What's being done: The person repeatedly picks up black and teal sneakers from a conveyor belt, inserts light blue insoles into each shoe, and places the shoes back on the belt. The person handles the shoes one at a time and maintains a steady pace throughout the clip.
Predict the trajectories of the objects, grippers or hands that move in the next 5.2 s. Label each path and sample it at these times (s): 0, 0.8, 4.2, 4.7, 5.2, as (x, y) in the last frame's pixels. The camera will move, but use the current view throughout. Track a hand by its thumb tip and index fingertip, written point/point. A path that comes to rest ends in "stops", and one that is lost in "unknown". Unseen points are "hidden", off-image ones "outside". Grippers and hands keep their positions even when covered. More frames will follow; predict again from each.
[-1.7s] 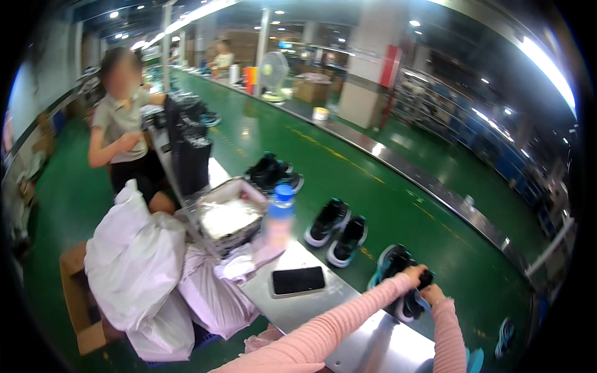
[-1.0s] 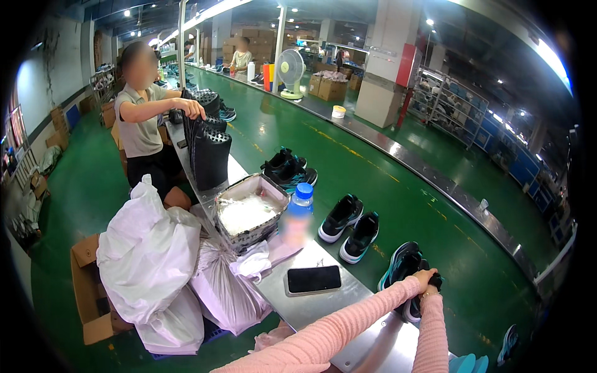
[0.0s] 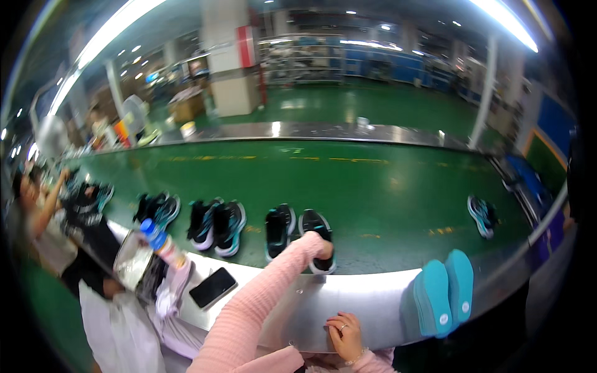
black and teal sneaker: (279, 231) (278, 222) (244, 229) stops
black and teal sneaker: (317, 241) (292, 238) (271, 233) stops
black and teal sneaker: (482, 215) (482, 215) (468, 208) (434, 209) (291, 233)
black and teal sneaker: hidden hidden (472, 224) (449, 217) (339, 237)
left hand: (320, 253)/(317, 253) (285, 213)/(287, 222) unknown
right hand: (332, 326)/(329, 325) (323, 326)/(322, 323) (478, 225)/(478, 220) (447, 216)/(455, 205) (355, 248)/(353, 232)

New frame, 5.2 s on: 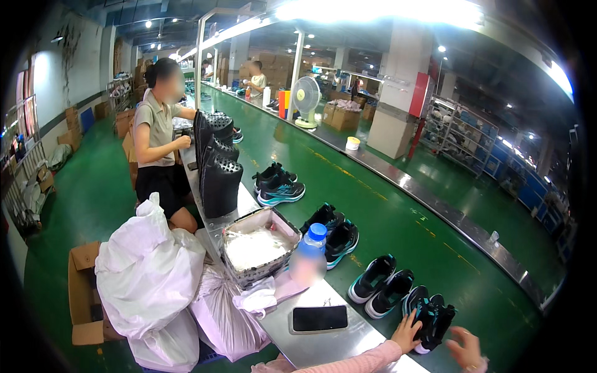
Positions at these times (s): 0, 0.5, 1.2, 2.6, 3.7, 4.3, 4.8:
black and teal sneaker: (415, 306) (402, 306) (402, 306) (402, 306) (402, 306) (382, 281) (366, 274)
black and teal sneaker: (434, 326) (436, 323) (438, 328) (427, 322) (401, 311) (390, 300) (379, 294)
left hand: (417, 339)/(422, 322) (436, 351)/(446, 340) (449, 316)/(448, 302) (430, 309)/(436, 304) (406, 327)/(408, 322) (409, 291)/(406, 292) (267, 222)/(265, 204)

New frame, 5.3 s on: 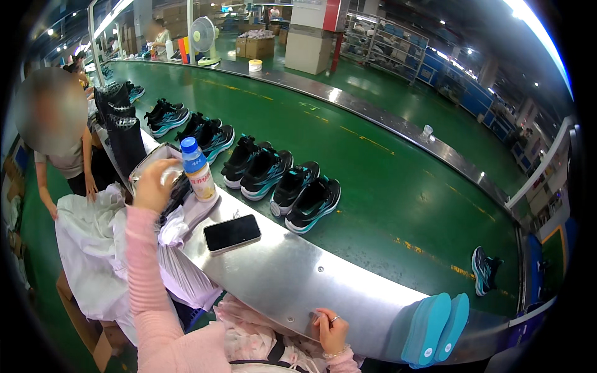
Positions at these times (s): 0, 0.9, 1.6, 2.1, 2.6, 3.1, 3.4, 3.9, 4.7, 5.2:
black and teal sneaker: (485, 270) (485, 270) (438, 253) (402, 239) (388, 232) (383, 235) (385, 240) (373, 236) (369, 234) (369, 224)
light blue insole: (430, 329) (430, 329) hidden hidden hidden (436, 317) (444, 300) hidden hidden hidden
left hand: (172, 178)/(172, 166) (365, 265)/(362, 247) (361, 260)/(359, 242) (368, 262)/(379, 239) (385, 264)/(386, 247) (388, 235)/(384, 214) (395, 223)/(390, 222) (386, 219)/(378, 221) (373, 223)/(377, 213) (381, 244)/(382, 245)
right hand: (312, 328)/(315, 315) (481, 269)/(479, 265) unknown

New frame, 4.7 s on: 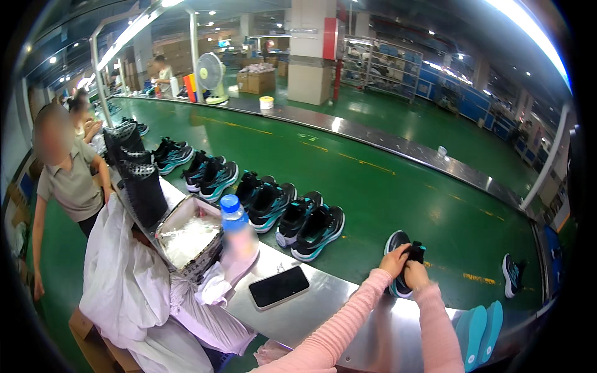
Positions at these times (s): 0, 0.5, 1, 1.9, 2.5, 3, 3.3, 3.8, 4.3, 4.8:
black and teal sneaker: (403, 264) (403, 255) (390, 252) (394, 248) (388, 245) (379, 252) (368, 243) stops
black and teal sneaker: (512, 275) hidden hidden (436, 261) (414, 268) (406, 265) (404, 265) (395, 262) (389, 260) (379, 257)
light blue insole: (491, 331) (491, 331) (491, 331) (491, 331) (491, 331) (506, 322) (521, 322) (461, 287) hidden hidden
left hand: (408, 254)/(411, 243) (416, 271)/(416, 272) (396, 275)/(396, 276) (398, 277)/(397, 277) (409, 273)/(405, 265) (363, 269)/(371, 263) (395, 267)/(398, 243) (403, 241)/(393, 242) (392, 244)/(388, 239) (380, 250)/(384, 241)

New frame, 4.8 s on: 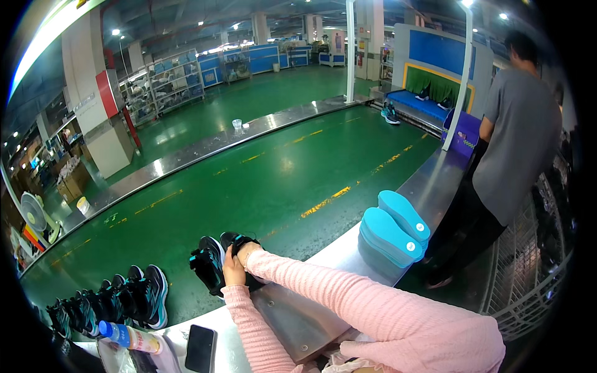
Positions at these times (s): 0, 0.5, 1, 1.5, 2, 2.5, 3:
black and teal sneaker: (209, 266) (209, 266) (209, 266) (214, 262) (201, 261) (205, 264) (152, 305)
black and teal sneaker: (243, 258) (238, 257) (254, 255) (254, 252) (239, 261) (236, 255) (150, 308)
left hand: (235, 255)/(231, 245) (228, 261)/(223, 251) (244, 256)/(240, 251) (253, 271)/(246, 272) (210, 256)/(210, 258) (209, 250)/(213, 252) (238, 245)/(234, 236)
right hand: (236, 257)/(240, 253) (228, 261)/(233, 258) (330, 299)/(323, 299) (340, 298)/(335, 299) (339, 297)/(332, 297) (339, 298)/(333, 298) (320, 280)/(316, 284)

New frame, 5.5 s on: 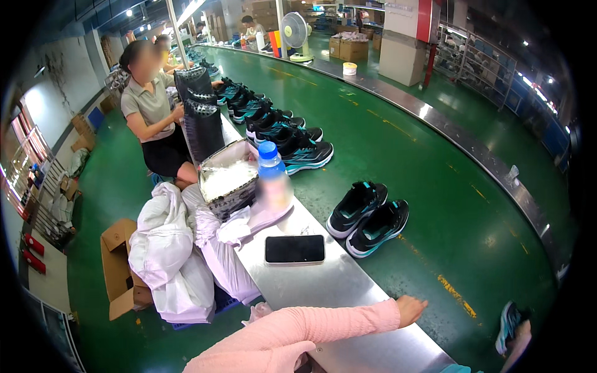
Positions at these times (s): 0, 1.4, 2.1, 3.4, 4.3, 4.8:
black and teal sneaker: hidden (431, 272) (434, 269) (433, 267) (408, 253) (395, 243)
light blue insole: hidden outside (434, 277) hidden hidden hidden
left hand: (420, 312)/(425, 302) (440, 276)/(441, 252) (441, 261)/(439, 256) (435, 256)/(436, 249) (421, 250)/(425, 240) (403, 255)/(405, 246)

